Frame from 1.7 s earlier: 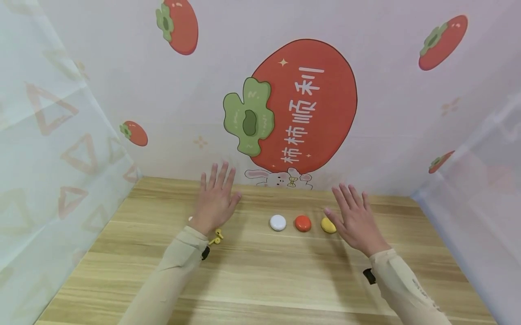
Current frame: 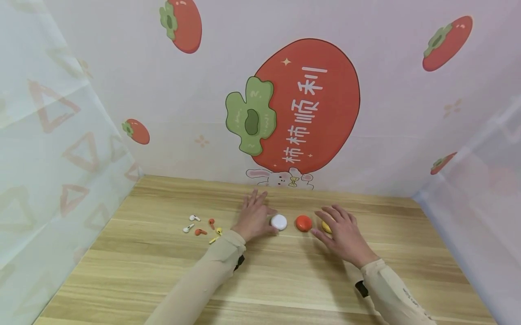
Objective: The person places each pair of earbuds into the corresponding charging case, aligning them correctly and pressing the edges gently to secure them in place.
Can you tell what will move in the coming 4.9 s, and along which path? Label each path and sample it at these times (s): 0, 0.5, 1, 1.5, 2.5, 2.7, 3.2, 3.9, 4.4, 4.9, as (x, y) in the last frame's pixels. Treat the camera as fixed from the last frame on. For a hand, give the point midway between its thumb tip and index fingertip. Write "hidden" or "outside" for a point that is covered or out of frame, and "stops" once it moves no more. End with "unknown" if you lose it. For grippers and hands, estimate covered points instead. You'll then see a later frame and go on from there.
white round charging case: (278, 222) (278, 222) (279, 222) (280, 215) (281, 200) (282, 201) (286, 201) (289, 203) (290, 205) (291, 207)
left hand: (278, 224) (277, 224) (278, 224) (279, 218) (280, 202) (281, 202) (285, 203) (288, 204) (289, 205) (291, 208)

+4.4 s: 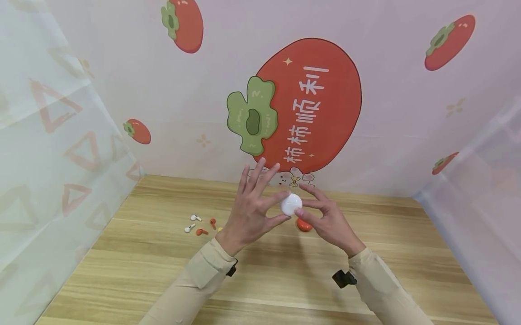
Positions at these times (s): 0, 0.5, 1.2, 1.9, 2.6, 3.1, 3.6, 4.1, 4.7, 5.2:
white round charging case: (291, 205) (293, 207) (295, 209) (295, 212) (295, 214) (296, 215) (294, 215) (290, 217) stops
left hand: (291, 205) (293, 208) (268, 207) (212, 204) (192, 216) (190, 218) (191, 217) (214, 207) (266, 209) (282, 217)
right hand: (294, 209) (293, 213) (296, 216) (297, 219) (297, 220) (297, 222) (296, 223) (291, 225) (288, 225) (286, 226)

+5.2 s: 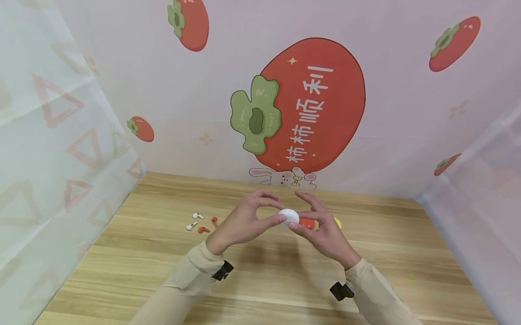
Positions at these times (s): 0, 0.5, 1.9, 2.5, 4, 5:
left hand: (285, 216) (288, 215) (290, 213) (289, 210) (259, 196) (215, 201)

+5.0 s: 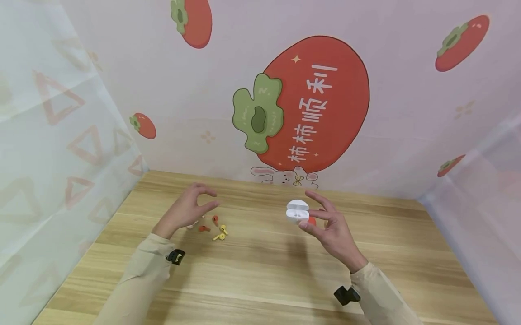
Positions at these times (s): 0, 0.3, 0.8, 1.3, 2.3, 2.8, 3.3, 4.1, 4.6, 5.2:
white earbud: (199, 214) (199, 214) (199, 214) (199, 214) (209, 204) (230, 200) (246, 200) (268, 204) (279, 208) (282, 208)
left hand: (216, 200) (207, 203) (197, 213) (196, 214) (207, 208) (227, 203) (244, 202) (266, 206) (275, 210) (280, 211)

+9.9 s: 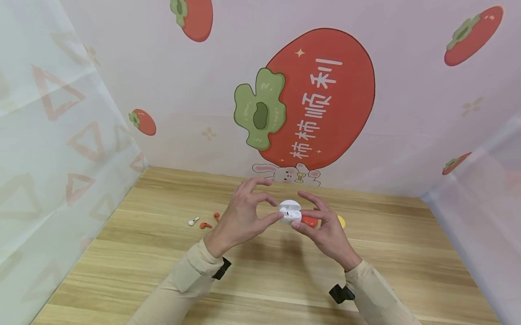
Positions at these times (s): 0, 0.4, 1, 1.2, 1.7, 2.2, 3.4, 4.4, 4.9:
white earbud: (193, 221) (193, 221) (193, 221) (193, 221) hidden hidden (194, 220) (216, 210) (241, 208)
left hand: (280, 214) (279, 214) (261, 210) (251, 207) (227, 204) (205, 209) (191, 226) (215, 217) (239, 216)

